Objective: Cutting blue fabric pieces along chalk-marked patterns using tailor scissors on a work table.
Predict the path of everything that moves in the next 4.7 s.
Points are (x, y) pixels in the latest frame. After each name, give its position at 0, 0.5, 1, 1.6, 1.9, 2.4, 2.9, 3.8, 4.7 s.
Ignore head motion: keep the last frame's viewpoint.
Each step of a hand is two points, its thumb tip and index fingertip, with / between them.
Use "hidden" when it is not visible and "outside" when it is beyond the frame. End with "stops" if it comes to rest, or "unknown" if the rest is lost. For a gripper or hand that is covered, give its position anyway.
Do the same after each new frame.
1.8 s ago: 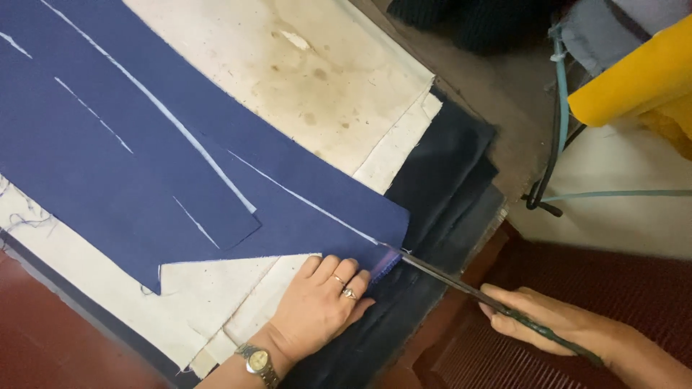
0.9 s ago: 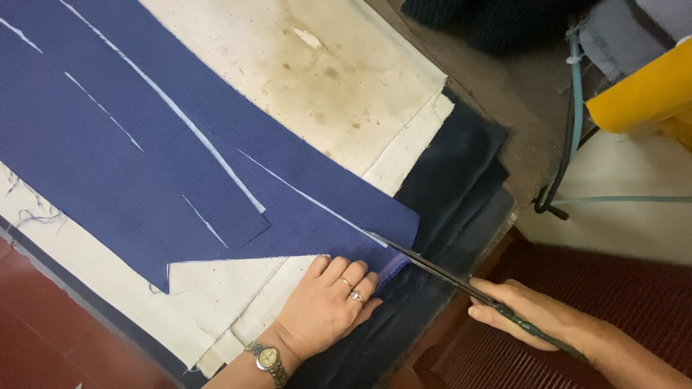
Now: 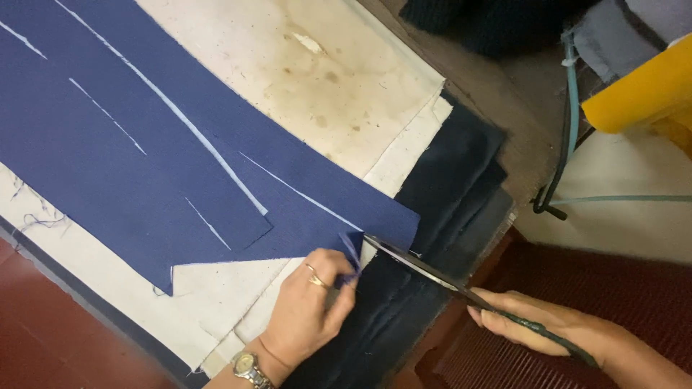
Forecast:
large tailor scissors with green handles: (471, 296) (452, 282) (459, 288) (435, 277) (439, 277) (443, 282) (423, 267) (418, 267) (390, 251)
left hand: (352, 279)/(349, 275) (367, 290)/(368, 282) (311, 280)/(314, 277) (338, 301)/(331, 294) (337, 297)/(332, 291) (280, 281)/(281, 278) (334, 310)/(338, 296) (237, 182)/(267, 153) (238, 179)/(258, 141)
right hand: (476, 316)/(479, 331) (448, 297)/(439, 311) (460, 303)/(464, 321) (430, 292)/(424, 308) (430, 291)/(447, 306) (450, 296)/(439, 314) (416, 280)/(405, 290) (419, 286)/(419, 301) (380, 256)/(387, 247)

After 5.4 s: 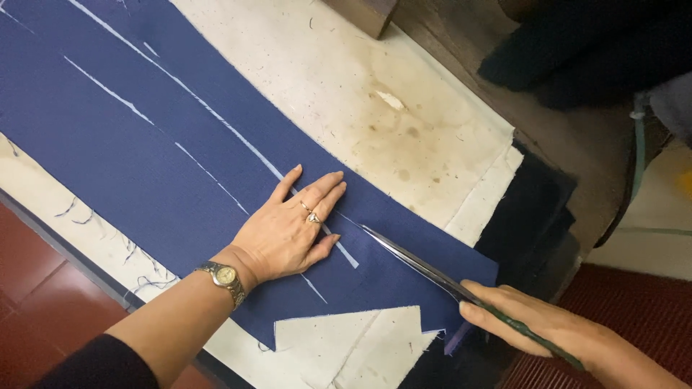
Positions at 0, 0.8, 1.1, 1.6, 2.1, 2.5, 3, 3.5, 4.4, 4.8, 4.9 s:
large tailor scissors with green handles: (467, 295) (451, 285) (447, 283) (429, 275) (424, 267) (412, 261) (391, 255) (389, 255) (359, 234) (361, 235) (363, 239)
left hand: (340, 236)/(346, 185) (289, 200)/(305, 163) (286, 198)/(305, 164) (284, 199)/(302, 166) (287, 195)/(298, 156) (283, 193)/(289, 158) (230, 165)/(249, 133) (232, 162)/(249, 130) (224, 151)/(229, 105) (210, 142)/(222, 106) (187, 119)/(204, 91)
right hand: (463, 305)/(454, 292) (447, 295)/(448, 276) (433, 297)/(446, 313) (418, 287)/(427, 304) (411, 279)/(428, 283) (395, 272)/(418, 288) (377, 269)/(393, 289) (378, 269)/(386, 262) (344, 244)/(358, 261) (345, 249)/(361, 263) (357, 257)/(367, 238)

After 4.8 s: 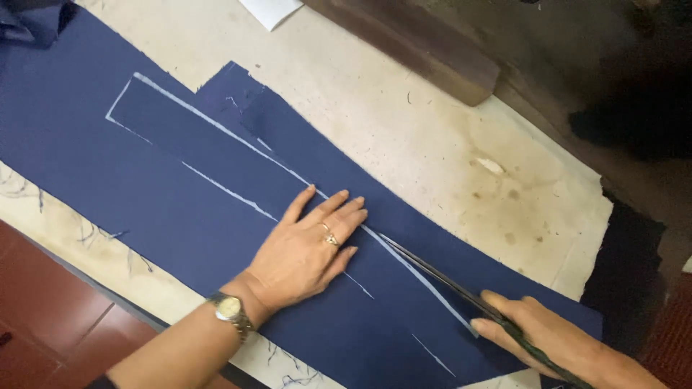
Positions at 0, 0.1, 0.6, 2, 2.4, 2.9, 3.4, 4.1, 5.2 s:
large tailor scissors with green handles: (484, 308) (485, 310) (463, 298) (436, 279) (421, 267) (417, 263) (408, 254) (377, 227) (353, 210)
left hand: (353, 245)/(362, 210) (328, 225)/(340, 194) (300, 202)/(321, 172) (299, 189)/(308, 160) (289, 178)/(297, 148) (242, 144)/(260, 119) (236, 147)/(255, 117) (233, 142)/(250, 110) (204, 122)/(202, 100)
right hand: (473, 325)/(491, 338) (487, 333)/(485, 307) (453, 318)/(457, 324) (422, 293)/(438, 310) (403, 280)/(421, 296) (399, 276)/(419, 292) (389, 266)/(410, 283) (379, 279)/(376, 248) (329, 215)/(352, 235)

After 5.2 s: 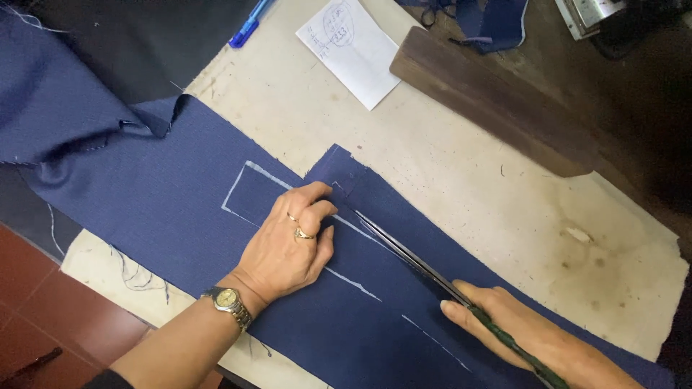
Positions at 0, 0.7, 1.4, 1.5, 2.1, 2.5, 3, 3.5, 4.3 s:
large tailor scissors with green handles: (463, 299) (458, 296) (496, 345) (501, 351) (510, 139) (479, 119) (449, 115) (448, 123) (471, 107)
long dark wooden block: (493, 103) (493, 103) (557, 114) (593, 99) hidden hidden hidden hidden hidden
left hand: (328, 224)/(331, 208) (320, 223)/(324, 210) (497, 113)/(531, 86) (533, 92)/(563, 72) (396, 267)/(390, 215) (392, 261)/(388, 214) (391, 251)/(388, 210) (388, 252)/(387, 211) (394, 259)/(388, 212)

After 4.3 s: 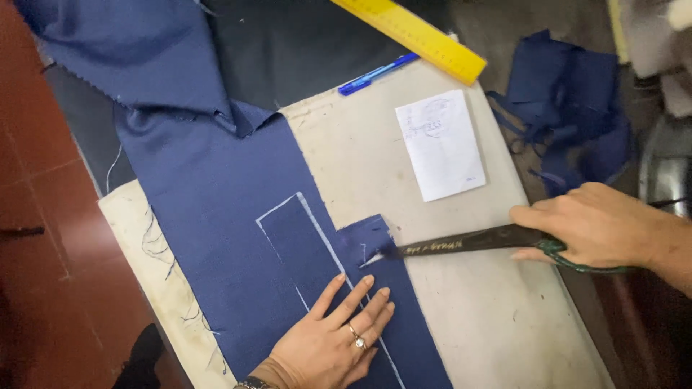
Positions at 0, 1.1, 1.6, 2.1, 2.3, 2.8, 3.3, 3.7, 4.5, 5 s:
large tailor scissors with green handles: (514, 237) (524, 338) (524, 338) (524, 338) (524, 338) (524, 338) (524, 338) (524, 338) outside outside
long curved blue fabric strip: (411, 330) outside outside (337, 139) outside outside outside hidden hidden hidden
left hand: (378, 353)/(394, 307) (390, 303)/(421, 279) (402, 312)/(405, 284) outside outside unknown
right hand: (518, 260)/(534, 228) outside unknown

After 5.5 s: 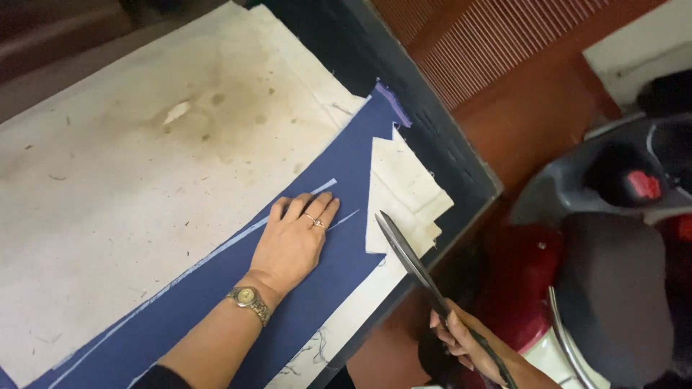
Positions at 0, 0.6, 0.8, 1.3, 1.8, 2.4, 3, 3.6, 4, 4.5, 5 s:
large tailor scissors with green handles: (438, 303) (404, 268) (403, 264) (399, 262) (401, 258) (441, 181) (409, 144) (406, 141) (409, 139) (395, 150) (392, 145)
left hand: (317, 224)/(336, 200) (314, 222)/(333, 196) (314, 224)/(333, 196) (311, 225)/(329, 198) (311, 224)/(328, 198) (320, 231)/(332, 203) (364, 235)/(346, 210) stops
right hand: (452, 309)/(431, 328) (404, 276)/(398, 296) (401, 271)/(397, 294) (397, 269)/(398, 298) (395, 262)/(405, 294) (446, 193)/(440, 190) (424, 154)/(435, 153) (422, 147)/(424, 157) (420, 150)/(433, 147) (405, 161)/(412, 162) (406, 155)/(409, 156)

